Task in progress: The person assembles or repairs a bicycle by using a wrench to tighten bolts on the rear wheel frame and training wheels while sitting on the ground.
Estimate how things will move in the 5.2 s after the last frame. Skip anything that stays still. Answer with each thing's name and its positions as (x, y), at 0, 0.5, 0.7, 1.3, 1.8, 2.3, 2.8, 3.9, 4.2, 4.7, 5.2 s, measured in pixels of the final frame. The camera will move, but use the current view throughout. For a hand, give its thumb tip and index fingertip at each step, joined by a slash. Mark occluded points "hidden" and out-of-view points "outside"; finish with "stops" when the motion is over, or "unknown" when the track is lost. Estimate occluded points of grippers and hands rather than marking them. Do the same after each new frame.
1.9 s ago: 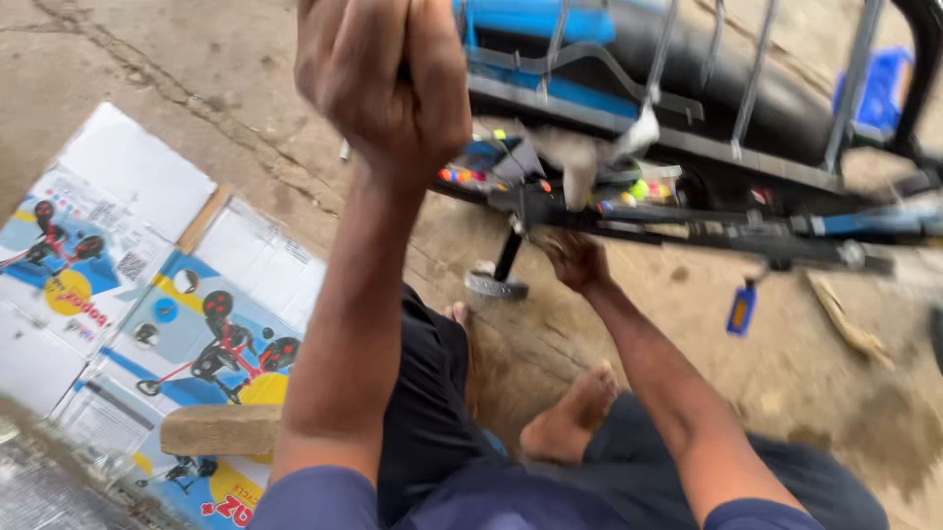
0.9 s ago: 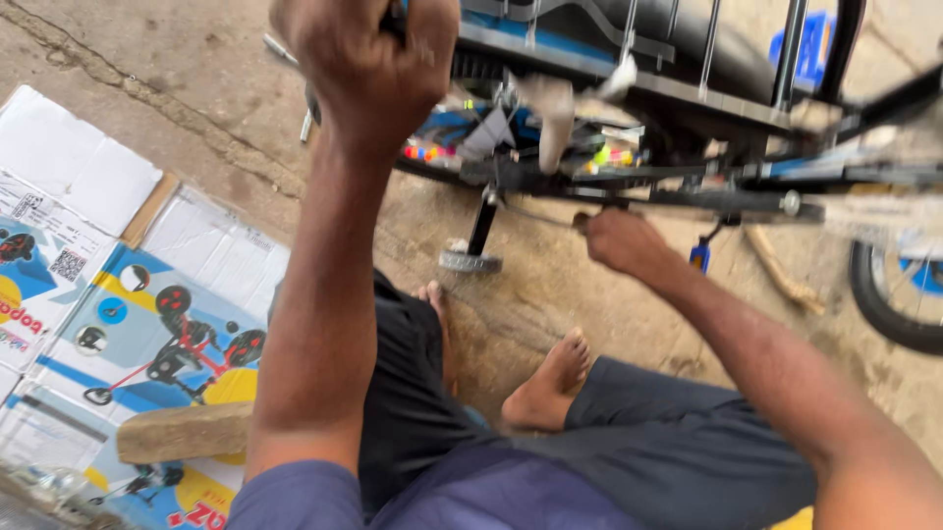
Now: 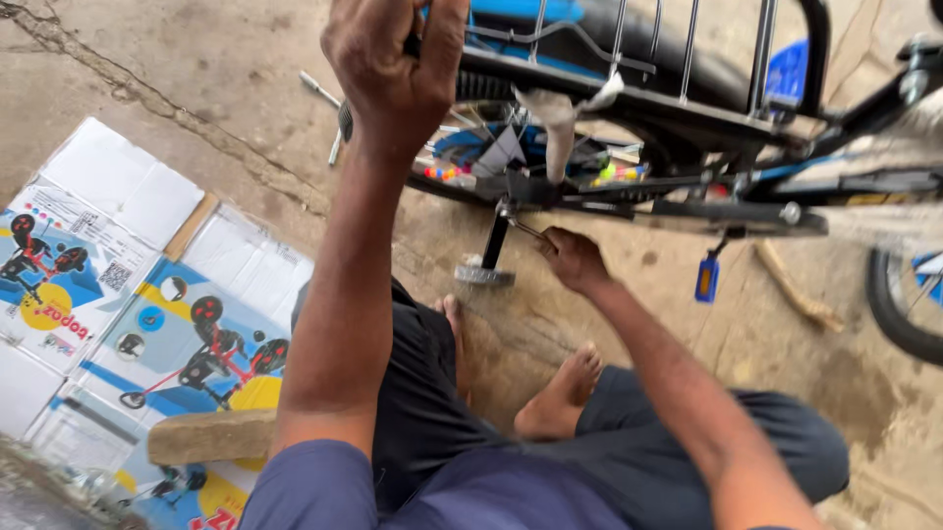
black and blue children's bicycle: (685, 130) (692, 134) (697, 100) (722, 71) (714, 128) (699, 109) (695, 56) (690, 88) (687, 37) (703, 104) (696, 111)
silver double-ended ring wrench: (548, 240) (571, 233) (575, 238) (558, 248) (566, 233) (560, 234) (556, 262) (567, 239) (559, 257) (570, 225) (567, 234)
left hand: outside/(432, 25) outside/(437, 31) outside/(441, 9) outside outside outside outside/(444, 15) outside outside outside/(461, 7) outside
right hand: (538, 247)/(543, 240) (550, 236)/(564, 230) (590, 250)/(592, 246) (556, 245)/(561, 241) (547, 235)/(561, 233) (545, 237)/(559, 239) (549, 254)/(559, 247) (566, 244)/(592, 253) (565, 254)/(590, 263) (562, 233)/(575, 231) (555, 232)/(569, 235)

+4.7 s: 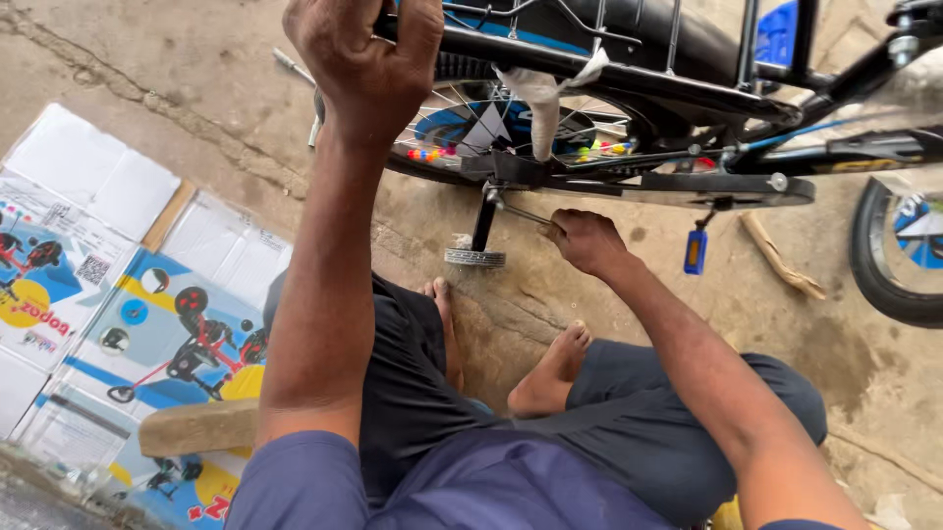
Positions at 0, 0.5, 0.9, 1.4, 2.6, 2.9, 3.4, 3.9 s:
black and blue children's bicycle: (670, 110) (661, 120) (670, 70) (715, 34) (712, 32) (723, 3) (720, 90) (689, 87)
silver double-ended ring wrench: (554, 224) (549, 232) (547, 226) (554, 215) (549, 215) (546, 229) (541, 252) (608, 285)
left hand: outside/(407, 14) outside outside/(413, 11) outside outside outside outside outside
right hand: (544, 233)/(558, 230) (538, 232)/(552, 234) (540, 238)/(567, 252) (541, 229)/(557, 234) (531, 233)/(546, 237) (530, 223)/(538, 216) (551, 259)/(572, 258) (667, 230)/(693, 238)

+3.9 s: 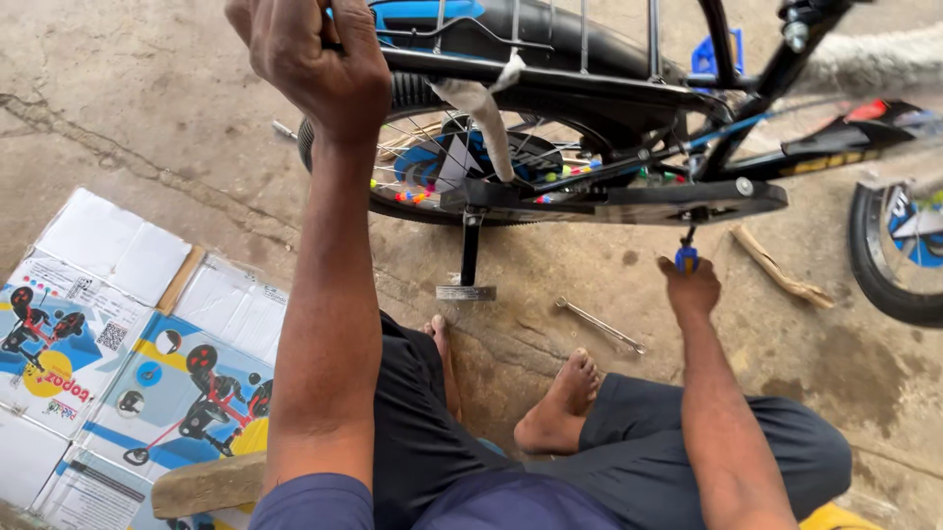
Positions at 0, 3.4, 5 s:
black and blue children's bicycle: (648, 125) (675, 147) (663, 142)
left hand: outside/(338, 33) outside (432, 5)/outside
right hand: (663, 259)/(691, 264) outside (746, 77)/(744, 77)

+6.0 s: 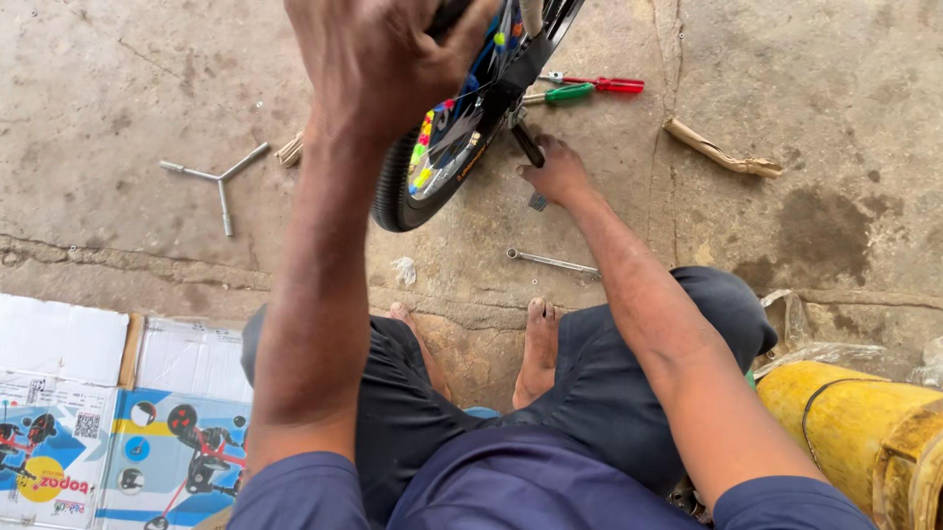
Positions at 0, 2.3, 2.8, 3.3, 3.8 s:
black and blue children's bicycle: (479, 81) hidden hidden (600, 108) (524, 76)
right hand: (522, 172)/(539, 139) (628, 449)/(633, 449) (640, 433)/(648, 425) (621, 388)/(625, 390) (650, 431)/(654, 426)

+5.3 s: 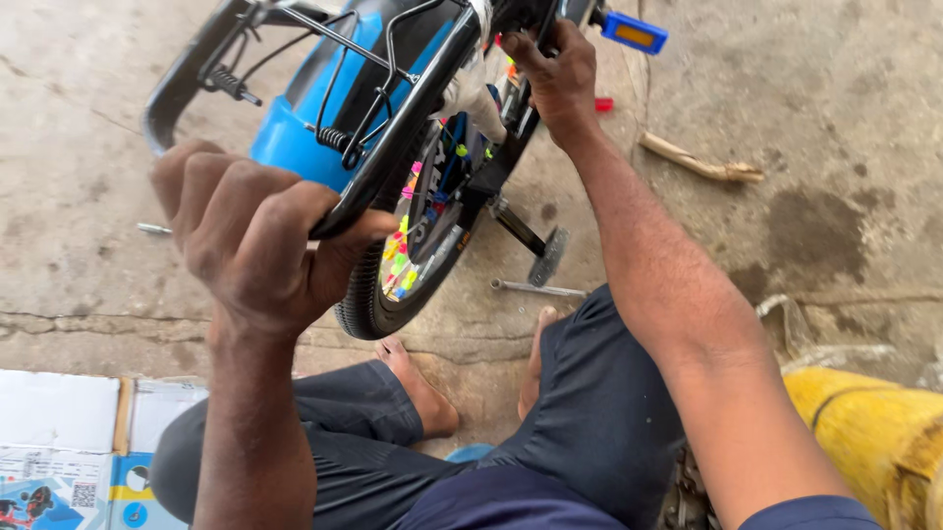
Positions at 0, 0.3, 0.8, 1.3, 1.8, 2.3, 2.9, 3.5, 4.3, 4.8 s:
black and blue children's bicycle: (435, 125) (424, 124) (429, 137) (425, 135) (418, 140) (412, 130) (408, 134) (408, 137) (412, 147) (411, 147)
left hand: (394, 233)/(323, 219) (327, 261)/(248, 239) (411, 204)/(375, 190) (415, 330)/(401, 322) (320, 289)/(294, 273) (277, 278)/(260, 268) (343, 308)/(353, 307) (161, 297)/(244, 267) (378, 273)/(321, 246) (410, 340)/(389, 322)
right hand: (507, 45)/(530, 49) (503, 38)/(525, 39) (500, 34)/(527, 39) (500, 42)/(523, 42) (504, 42)/(525, 38) (500, 28)/(527, 31) (500, 37)/(519, 26) (503, 26)/(525, 28) (506, 32)/(530, 38) (504, 35)/(523, 33)

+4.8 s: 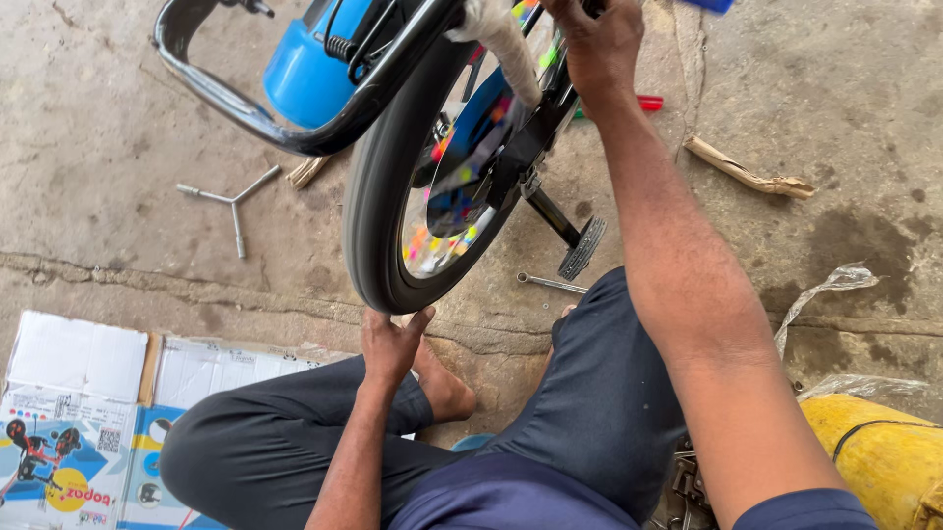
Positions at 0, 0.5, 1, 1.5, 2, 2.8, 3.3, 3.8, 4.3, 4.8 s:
black and blue children's bicycle: (442, 118) (440, 115) (437, 117) (436, 112) (438, 113) (469, 151) (446, 151) (451, 163) (447, 185) (447, 189)
left hand: (431, 313)/(410, 294) (431, 310)/(414, 297) (395, 202)/(329, 150) (429, 177)/(362, 125) (414, 232)/(332, 177) (442, 290)/(413, 276) (434, 306)/(423, 287) (434, 230)/(442, 235) (433, 230)/(440, 230) (429, 248)/(435, 247)

